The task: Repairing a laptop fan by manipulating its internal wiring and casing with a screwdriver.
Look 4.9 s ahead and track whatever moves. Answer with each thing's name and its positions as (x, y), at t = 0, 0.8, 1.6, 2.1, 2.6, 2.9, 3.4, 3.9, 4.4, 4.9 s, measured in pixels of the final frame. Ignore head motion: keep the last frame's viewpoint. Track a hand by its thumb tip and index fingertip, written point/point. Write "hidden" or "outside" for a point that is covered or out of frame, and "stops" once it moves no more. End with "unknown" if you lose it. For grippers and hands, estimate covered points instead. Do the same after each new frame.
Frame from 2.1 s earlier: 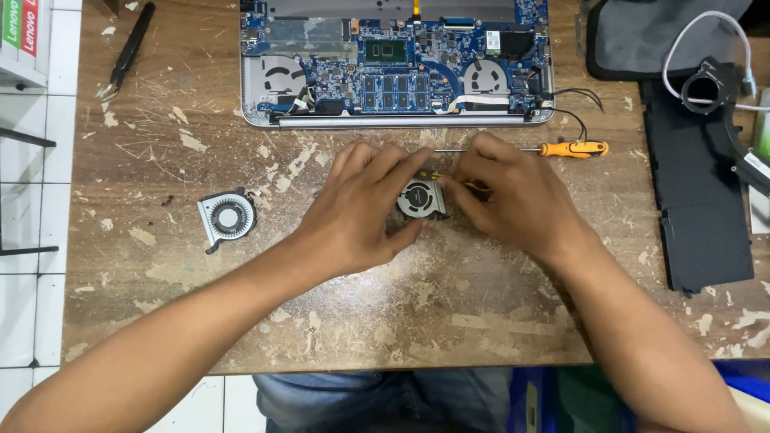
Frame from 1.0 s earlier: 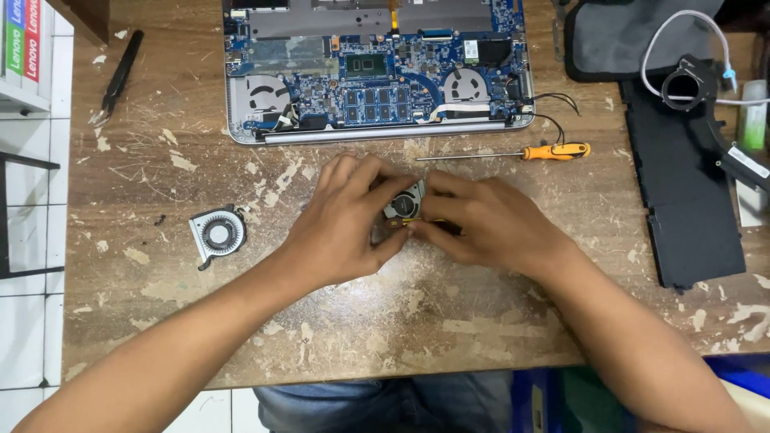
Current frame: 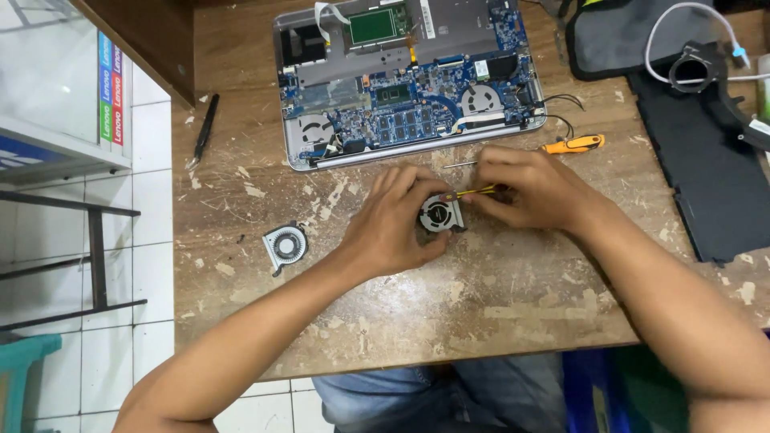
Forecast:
silver and black laptop fan: (439, 214) (438, 200) (430, 200) (432, 205) stops
small yellow-handled brush: (472, 192) (492, 173) (488, 190) (489, 191) (489, 207) (506, 184) (488, 215) (483, 201) (499, 177) (494, 190)
left hand: (444, 236)/(445, 192) (431, 200)/(430, 159) (443, 205)/(435, 156) (444, 211)/(443, 194) (445, 215)/(445, 200) (443, 219)/(443, 203) (444, 219)/(444, 204) (452, 219)/(452, 199) (448, 219)/(444, 204) (447, 217)/(440, 208)
right hand: (466, 197)/(480, 197) (477, 177)/(484, 179) (473, 186)/(486, 203) (477, 191)/(487, 203) (463, 212)/(486, 217) (480, 186)/(500, 196) (458, 220)/(486, 224) (455, 205)/(477, 210) (469, 172)/(490, 178) (468, 190)/(487, 200)

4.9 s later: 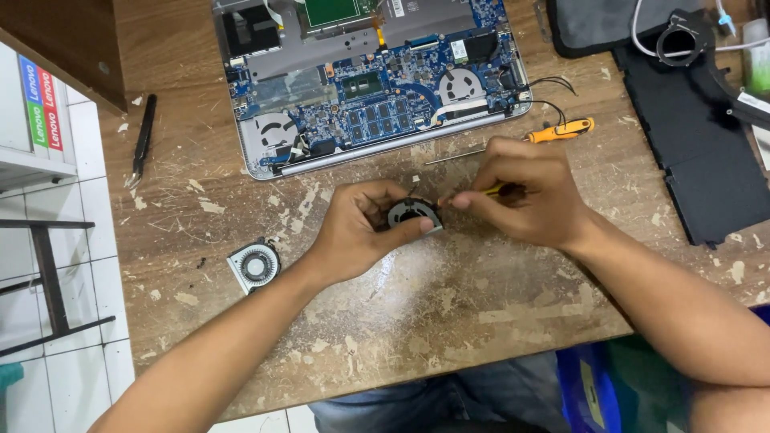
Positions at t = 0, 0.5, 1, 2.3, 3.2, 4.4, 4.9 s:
silver and black laptop fan: (413, 218) (423, 233) (417, 234) stops
small yellow-handled brush: (481, 192) (486, 193) (471, 215) (468, 228) (475, 222) (478, 204) (485, 183)
left hand: (433, 227)/(424, 216) (441, 246)/(438, 239) (441, 246)/(440, 242) (446, 245)/(435, 234) (445, 245)/(439, 234) (440, 247)/(435, 238) (443, 251)/(437, 242)
right hand: (453, 196)/(474, 203) (453, 196)/(475, 206) (437, 221)/(463, 227) (434, 240)/(459, 244) (440, 237)/(464, 239) (446, 214)/(471, 218) (450, 192)/(475, 197)

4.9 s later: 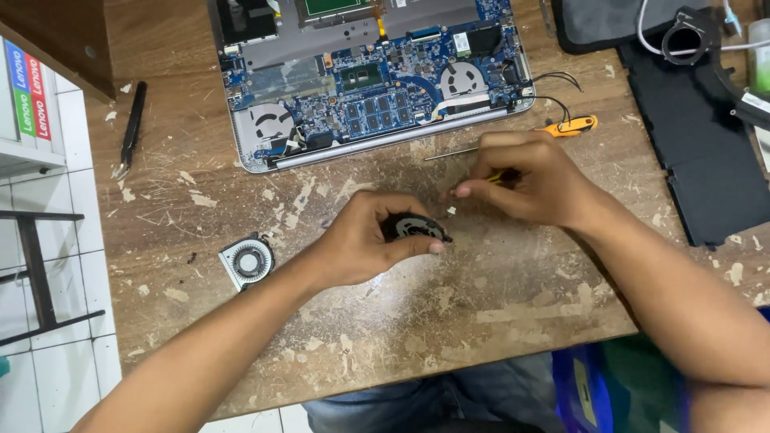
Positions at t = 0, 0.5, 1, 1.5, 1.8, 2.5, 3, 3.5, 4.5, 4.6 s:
small yellow-handled brush: (487, 180) (485, 184) (481, 208) (482, 204) (487, 185) (479, 189) (491, 175) (489, 184) (471, 209) (471, 208)
left hand: (443, 250)/(437, 240) (431, 236)/(428, 229) (441, 229)/(428, 233) (440, 230)/(437, 225) (445, 236)/(439, 231) (439, 229)/(433, 224) (439, 232)/(436, 232) (441, 229)/(440, 227) (445, 233)/(432, 238) (444, 234)/(433, 239)
right hand: (451, 189)/(476, 194) (451, 188)/(474, 198) (449, 215)/(474, 225) (453, 208)/(476, 218) (458, 187)/(481, 198) (444, 190)/(465, 199) (457, 174)/(481, 184) (458, 184)/(476, 199) (436, 215)/(457, 219) (436, 213)/(459, 217)

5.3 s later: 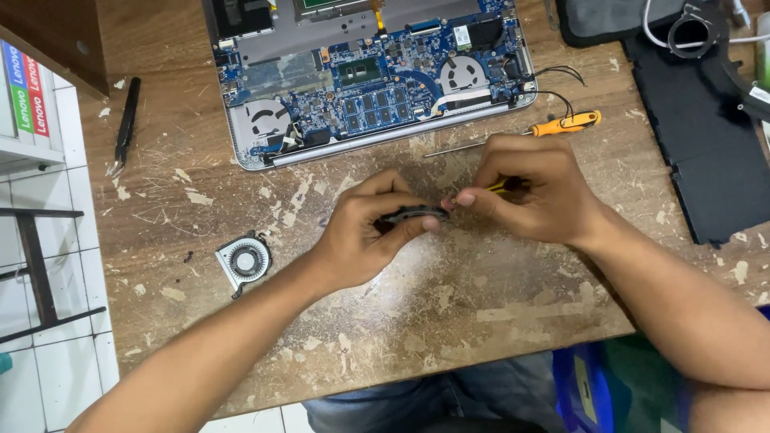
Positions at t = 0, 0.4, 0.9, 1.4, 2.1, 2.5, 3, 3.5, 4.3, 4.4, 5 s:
small yellow-handled brush: (488, 189) (493, 182) (481, 204) (480, 192) (483, 182) (480, 189) (479, 192) (474, 188) (466, 197) (464, 197) (467, 190)
left hand: (436, 221)/(437, 216) (438, 223)/(437, 217) (437, 227)/(438, 221) (433, 221)/(427, 219) (431, 214)/(418, 214) (432, 219)/(412, 211) (431, 220)/(415, 217) (429, 213)/(425, 212) (439, 223)/(429, 222) (439, 225)/(423, 224) (433, 213)/(440, 214)
right hand: (451, 195)/(476, 205) (459, 183)/(480, 194) (442, 211)/(466, 219) (446, 195)/(469, 205) (453, 183)/(475, 196) (448, 188)/(470, 201) (446, 190)/(466, 203) (440, 189)/(459, 198) (439, 196)/(440, 187) (439, 195)/(440, 193) (443, 192)/(446, 195)

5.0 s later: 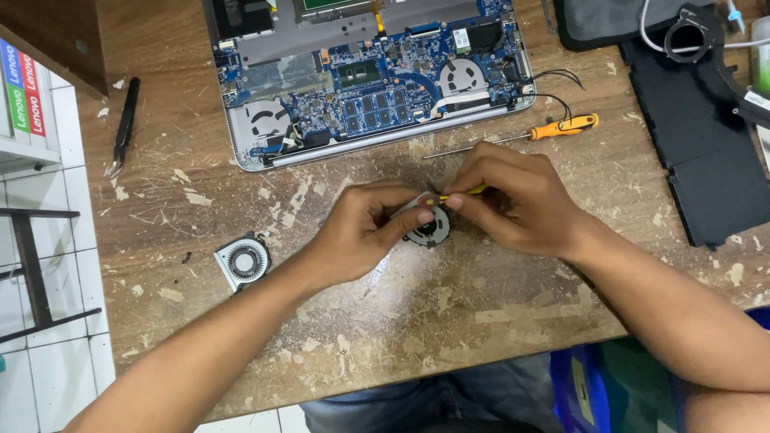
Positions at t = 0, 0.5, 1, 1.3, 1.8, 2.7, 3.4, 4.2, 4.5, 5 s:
silver and black laptop fan: (425, 223) (419, 225) (424, 223) (424, 221) (424, 205) (411, 194) (412, 200) (408, 193) (413, 194) (423, 212)
small yellow-handled brush: (467, 192) (474, 159) (475, 163) (465, 189) (465, 176) (474, 173) (471, 185) (468, 182) (468, 180) (465, 195)
left hand: (433, 215)/(441, 216) (415, 209)/(432, 205) (424, 215)/(435, 215) (426, 212)/(439, 206) (427, 213)/(434, 193) (406, 206)/(411, 178) (431, 210)/(424, 210) (425, 210)/(413, 180) (430, 205)/(415, 215) (418, 204)/(426, 212)
right hand: (443, 194)/(447, 196) (463, 154)/(477, 162) (459, 159)/(474, 163) (442, 187)/(460, 190) (452, 173)/(465, 175) (456, 169)/(462, 174) (446, 185)/(449, 190) (450, 182)/(456, 185) (447, 180)/(455, 183) (443, 192)/(451, 197)

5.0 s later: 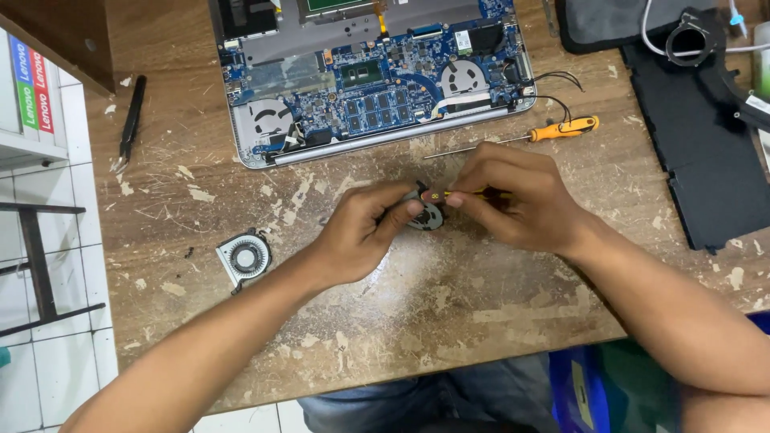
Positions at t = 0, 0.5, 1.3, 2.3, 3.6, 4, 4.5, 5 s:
small yellow-handled brush: (464, 195) (463, 197) (470, 179) (465, 189) (481, 165) (450, 204) (448, 205) (471, 185)
left hand: (419, 204)/(426, 212) (426, 210)/(430, 221) (428, 208)/(436, 204) (424, 204)/(429, 202) (418, 225)/(425, 211) (419, 216)/(424, 201) stops
right hand: (442, 192)/(451, 197) (436, 201)/(445, 203) (454, 181)/(460, 184) (443, 192)/(452, 192) (467, 165)/(471, 166) (453, 207)/(446, 213) (448, 209)/(444, 215) (463, 184)/(463, 183)

